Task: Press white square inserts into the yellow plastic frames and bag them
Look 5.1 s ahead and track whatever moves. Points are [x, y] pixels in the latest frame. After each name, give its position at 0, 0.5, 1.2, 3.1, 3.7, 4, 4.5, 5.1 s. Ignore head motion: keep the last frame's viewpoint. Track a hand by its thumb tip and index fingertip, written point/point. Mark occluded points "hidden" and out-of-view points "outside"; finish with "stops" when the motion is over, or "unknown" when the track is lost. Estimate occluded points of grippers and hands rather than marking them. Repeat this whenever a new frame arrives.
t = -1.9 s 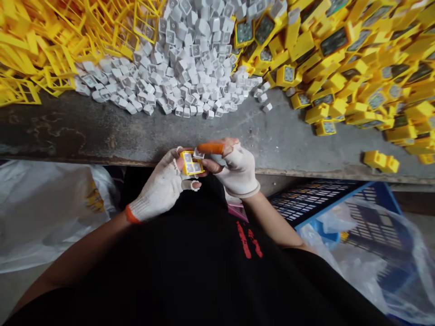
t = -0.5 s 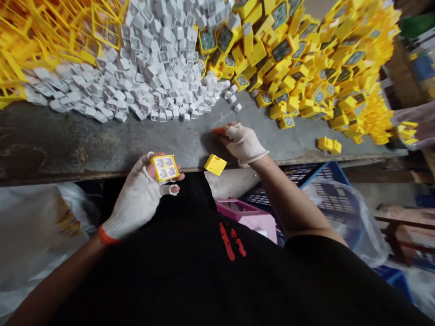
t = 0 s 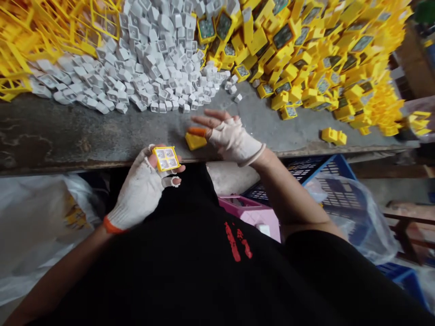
yellow four-cell plastic frame: [167, 158] [153, 160] [152, 163] [23, 224] hidden hidden hidden hidden
white square insert: [170, 153] [156, 155] hidden hidden hidden hidden hidden hidden
yellow plastic housing: [196, 139] [186, 136] [168, 158] [32, 220] hidden hidden hidden hidden
yellow four-cell plastic frame: hidden hidden hidden hidden [110, 136] [127, 137] [158, 139] [164, 143]
left hand: [162, 151]/[157, 151] [142, 149]/[146, 151] [147, 153]/[146, 152] [2, 213]/[29, 201] [75, 145]/[75, 128] [166, 155]/[164, 147] [154, 127]/[158, 128] [158, 134]/[161, 138]
right hand: [208, 142]/[187, 134] [181, 146]/[181, 125] [171, 171]/[154, 149] [34, 98]/[15, 82] [114, 145]/[83, 113] [156, 161]/[135, 143] [207, 106]/[203, 108] [204, 110]/[198, 108]

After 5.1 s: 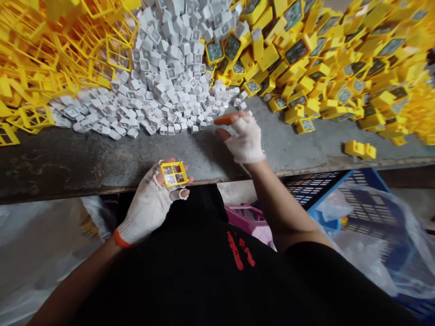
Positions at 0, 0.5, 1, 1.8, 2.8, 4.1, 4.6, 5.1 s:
yellow four-cell plastic frame: [174, 173] [172, 175] [183, 189] [177, 178] [176, 180] hidden [177, 177] [174, 183]
white square insert: hidden [208, 140] [190, 188] [181, 183] [181, 185] hidden [180, 183] [178, 189]
white square insert: hidden hidden hidden hidden [198, 137] hidden [175, 170] [171, 177]
yellow plastic housing: hidden hidden hidden hidden hidden hidden [298, 106] [229, 150]
left hand: [168, 168]/[171, 166] [168, 169]/[170, 164] [179, 186]/[181, 178] [174, 170]/[179, 167] [173, 175]/[176, 172] unknown
right hand: [213, 130]/[207, 127] [208, 141]/[206, 137] [191, 185]/[188, 184] [208, 126]/[203, 127] [195, 140]/[193, 136] [228, 190]/[210, 186] [296, 110]/[299, 103] [231, 145]/[214, 141]

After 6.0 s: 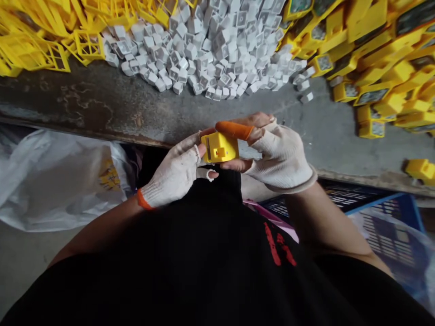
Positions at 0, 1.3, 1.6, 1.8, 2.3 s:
yellow four-cell plastic frame: [206, 149] [186, 167] hidden hidden hidden
yellow plastic housing: [222, 147] [188, 163] hidden hidden hidden
left hand: [211, 140]/[217, 132] [192, 122]/[205, 120] unknown
right hand: [217, 162]/[207, 129] [189, 149]/[177, 96] unknown

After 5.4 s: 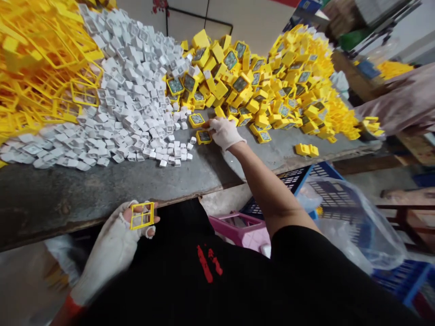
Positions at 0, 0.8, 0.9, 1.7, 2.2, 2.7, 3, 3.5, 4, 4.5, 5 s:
yellow four-cell plastic frame: hidden [148, 210] [151, 207] [146, 204] [140, 202] [135, 220] [141, 217] [152, 207] [153, 202] [164, 206] [167, 212]
white square insert: hidden [192, 146] [185, 162] [150, 196] [140, 196] [134, 214] [139, 211] [154, 200] [154, 194] [167, 199] hidden
white square insert: hidden hidden hidden hidden [174, 164] [157, 211] [154, 218] [148, 208] [154, 209] [162, 212] [166, 219]
white square insert: hidden hidden hidden hidden hidden hidden hidden hidden hidden [186, 182] [173, 202]
right hand: [213, 130]/[205, 126] [188, 150]/[185, 144] [181, 167]/[178, 157] [186, 139]/[182, 135] [167, 168]/[171, 162] [153, 223]/[159, 214] [155, 229]/[153, 223] [161, 217]/[159, 214] [185, 174]/[176, 168] [185, 190]/[187, 178] [178, 208]/[171, 205]

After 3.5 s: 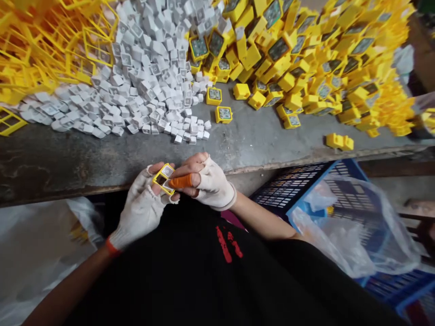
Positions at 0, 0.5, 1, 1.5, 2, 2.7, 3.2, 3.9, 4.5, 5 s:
yellow four-cell plastic frame: [165, 178] [167, 174] [177, 180] [180, 186] [179, 183] [174, 181] [173, 194] [170, 184] [169, 189] [161, 191]
white square insert: [167, 171] [167, 166] [180, 173] hidden hidden hidden hidden hidden hidden hidden
white square insert: [161, 179] [167, 181] [175, 185] [178, 192] [179, 191] [170, 187] [167, 197] [167, 190] [165, 194] hidden
white square insert: hidden hidden [201, 158] [186, 177] [186, 182] [179, 185] [176, 199] [175, 190] [174, 194] hidden
white square insert: hidden hidden hidden hidden hidden [209, 133] [194, 150] [166, 180] [164, 184] hidden
yellow plastic housing: [224, 114] [224, 114] [224, 114] [224, 114] [224, 114] [224, 114] [224, 114] [222, 137] [191, 170] [169, 191]
left hand: [166, 182]/[159, 169] [164, 172]/[160, 164] [174, 170]/[174, 169] [177, 182]/[177, 175] [177, 183]/[174, 173] [172, 173]/[173, 173] [174, 188]/[176, 183] [171, 184]/[169, 175] [161, 178]/[166, 176] [162, 181]/[165, 176]
right hand: [172, 190]/[170, 188] [199, 151]/[190, 143] [199, 166]/[201, 154] [190, 184]/[183, 180] [183, 192]/[182, 187] [203, 137]/[199, 132] [187, 182]/[169, 179] [221, 147]/[226, 132] [193, 182]/[184, 151] [174, 205]/[159, 180]

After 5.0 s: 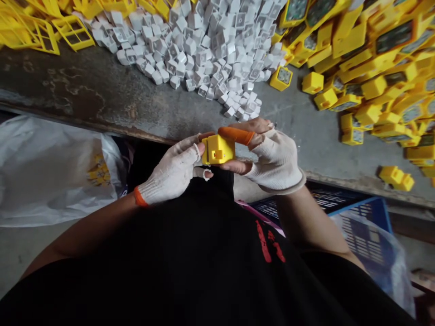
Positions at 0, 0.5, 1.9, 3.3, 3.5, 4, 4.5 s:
yellow four-cell plastic frame: [206, 150] [204, 156] [103, 142] hidden hidden hidden hidden
yellow plastic housing: [220, 149] [209, 153] [2, 127] hidden hidden hidden hidden
yellow four-cell plastic frame: hidden hidden hidden [150, 140] [199, 163] [210, 140] [226, 126]
white square insert: hidden hidden hidden hidden hidden [246, 107] [256, 119]
left hand: [208, 141]/[212, 137] [212, 162]/[210, 141] [66, 109]/[80, 98] [140, 132]/[140, 134] [195, 163]/[185, 164] [215, 123]/[203, 136] [228, 123]/[216, 102]
right hand: [219, 167]/[210, 137] [206, 172]/[203, 140] [59, 111]/[72, 107] [151, 140]/[163, 141] [218, 152]/[208, 148] [248, 112]/[244, 103] [253, 120]/[248, 114]

